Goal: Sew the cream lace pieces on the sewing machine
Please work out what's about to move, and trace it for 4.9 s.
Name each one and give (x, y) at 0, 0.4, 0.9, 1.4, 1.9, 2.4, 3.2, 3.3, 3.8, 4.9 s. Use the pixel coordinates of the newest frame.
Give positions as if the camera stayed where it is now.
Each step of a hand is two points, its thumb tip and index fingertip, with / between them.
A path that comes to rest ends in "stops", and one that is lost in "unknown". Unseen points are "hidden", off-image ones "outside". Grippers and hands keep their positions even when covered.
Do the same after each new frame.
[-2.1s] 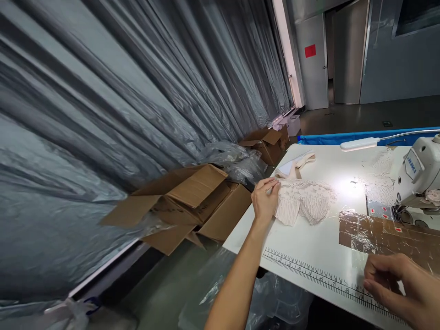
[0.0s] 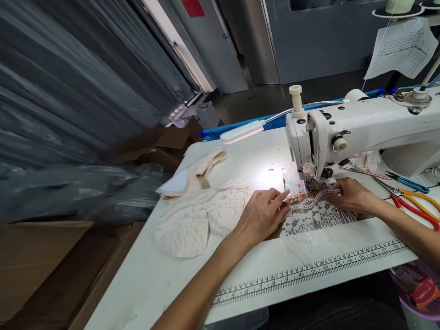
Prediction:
cream lace piece: (316, 221) (314, 216) (302, 226) (296, 217) (293, 216) (296, 219) (301, 226) (302, 226) (305, 216) (306, 211)
left hand: (289, 206)/(293, 194) (303, 232)/(304, 208) (290, 218)/(288, 200) (290, 209)/(282, 194) (291, 210)/(281, 193) (290, 209)/(280, 193) (303, 208)/(305, 203) (305, 208)/(307, 202) (305, 206)/(307, 195) (304, 204)/(309, 191)
right hand: (323, 195)/(330, 199) (315, 209)/(318, 205) (316, 209)/(305, 203) (317, 204)/(305, 198) (318, 205)/(304, 200) (321, 217)/(305, 215) (322, 215)/(306, 216) (321, 215)/(306, 216) (320, 211)/(305, 209) (320, 208)/(306, 205)

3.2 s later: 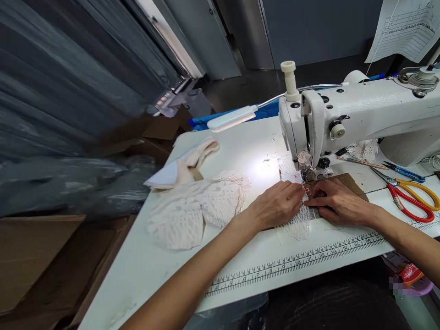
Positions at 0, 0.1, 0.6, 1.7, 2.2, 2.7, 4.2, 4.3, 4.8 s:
cream lace piece: (298, 216) (298, 216) (300, 206) (300, 201) (301, 201) (300, 196) (295, 189) (294, 190) (296, 182)
left hand: (299, 199)/(301, 194) (301, 199)/(303, 193) (301, 198)/(303, 186) (300, 195)/(305, 183) (301, 194)/(305, 188) (301, 195)/(305, 185) (290, 185)/(298, 182) (289, 184)/(297, 180) (298, 199)/(302, 198)
right hand: (318, 206)/(302, 207) (318, 206)/(302, 207) (317, 202)/(301, 200) (316, 199)/(302, 196) (316, 199)/(301, 195) (314, 194)/(298, 187) (306, 195)/(300, 189) (310, 201)/(299, 195) (314, 211)/(301, 213)

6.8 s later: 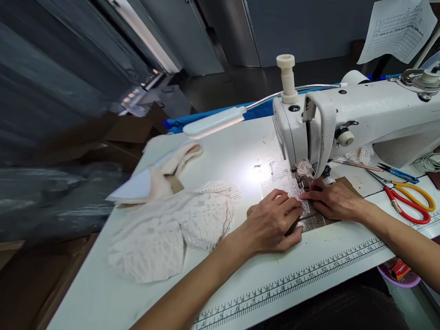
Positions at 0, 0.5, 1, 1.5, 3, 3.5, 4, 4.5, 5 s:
cream lace piece: (285, 185) (280, 179) (277, 173) (275, 169) (274, 165) stops
cream lace piece: (175, 225) (175, 225) (175, 225) (175, 225) (189, 224) (186, 226) (180, 246) (309, 268) (300, 218)
left hand: (301, 223)/(303, 216) (300, 217)/(301, 203) (300, 213)/(298, 195) (303, 213)/(299, 187) (119, 238)/(134, 229) (124, 231)/(133, 224) (157, 242)/(163, 237) (297, 228)/(294, 232) (276, 199)/(270, 192)
right hand: (310, 201)/(299, 198) (312, 199)/(300, 193) (312, 198)/(298, 192) (318, 176)/(320, 186) unknown

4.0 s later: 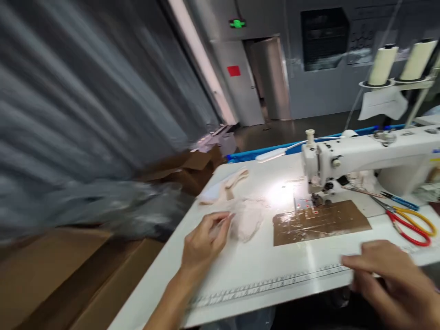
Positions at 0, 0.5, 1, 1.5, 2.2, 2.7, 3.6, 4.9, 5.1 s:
cream lace piece: (242, 220) (315, 246) (312, 226) (316, 222) (306, 229) stops
left hand: (230, 217)/(233, 216) (308, 218)/(306, 224) (295, 209)/(291, 205) (310, 224)/(310, 214) (303, 224)/(297, 209) stops
right hand: (354, 265)/(336, 246) (332, 245)/(341, 255) (328, 207)/(324, 209) (323, 210)/(327, 211) (319, 221)/(311, 214) (324, 218)/(313, 214) (328, 231)/(313, 230) stops

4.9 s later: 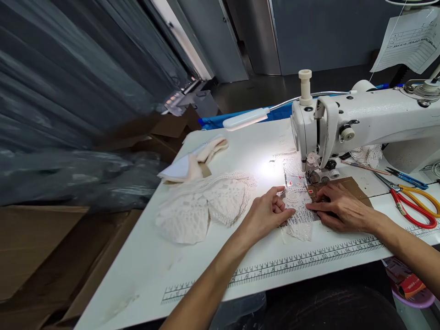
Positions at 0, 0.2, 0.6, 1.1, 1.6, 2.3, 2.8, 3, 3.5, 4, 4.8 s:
cream lace piece: (298, 211) (299, 212) (299, 212) (299, 212) (301, 211) (304, 215) (305, 203) (305, 203) (306, 203) (303, 201) (304, 198)
left hand: (296, 208)/(288, 189) (297, 208)/(287, 189) (298, 208)/(288, 189) (294, 203)/(288, 187) (306, 209)/(307, 197) (306, 207)/(306, 193) (309, 199)/(307, 186) (307, 198)/(307, 184) (306, 197)/(308, 184) (306, 197)/(309, 183) (307, 198)/(310, 190)
right hand: (319, 213)/(304, 209) (320, 213)/(305, 209) (320, 211)/(307, 209) (321, 212)/(305, 208) (320, 211)/(305, 209) (320, 212)/(305, 209) (319, 204)/(307, 201) (319, 203)/(307, 199) (318, 202)/(307, 198) stops

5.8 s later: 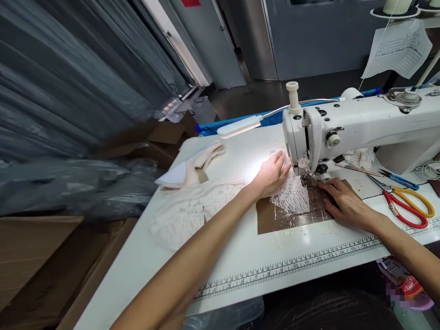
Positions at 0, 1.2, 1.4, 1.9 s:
right hand: (325, 198)/(316, 185) (312, 201)/(301, 197) (314, 208)/(300, 206) (316, 195)/(304, 192)

